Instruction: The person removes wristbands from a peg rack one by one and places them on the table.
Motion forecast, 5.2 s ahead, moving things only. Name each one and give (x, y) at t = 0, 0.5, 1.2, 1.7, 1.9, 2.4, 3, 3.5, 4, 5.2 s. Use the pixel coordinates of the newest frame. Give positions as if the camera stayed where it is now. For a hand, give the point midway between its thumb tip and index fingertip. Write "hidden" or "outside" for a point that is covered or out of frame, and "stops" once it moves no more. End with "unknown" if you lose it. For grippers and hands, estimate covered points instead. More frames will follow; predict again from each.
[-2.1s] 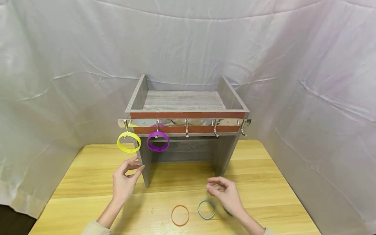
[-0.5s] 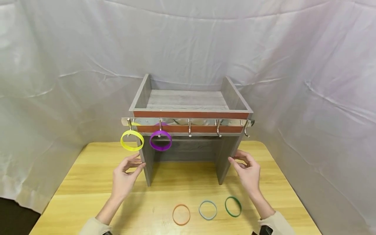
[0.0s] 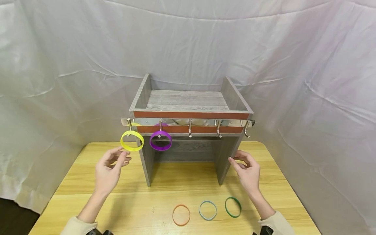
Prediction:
yellow wristband: (132, 141) (132, 141) (131, 143) (129, 143) (129, 142) (125, 143) (129, 164) (143, 182) (154, 198) (158, 216)
left hand: (126, 151) (121, 140) (125, 145) (122, 144) (122, 143) (116, 144) (122, 164) (138, 181) (149, 195) (155, 212)

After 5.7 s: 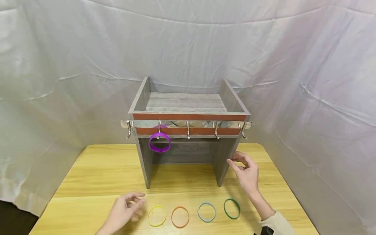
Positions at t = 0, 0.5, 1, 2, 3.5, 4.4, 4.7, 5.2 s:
purple wristband: (160, 143) (160, 143) (160, 143) (159, 143) (141, 164) (126, 194) (125, 205) hidden
left hand: (147, 198) (143, 166) (147, 149) (150, 145) (133, 165) (119, 194) (119, 205) unknown

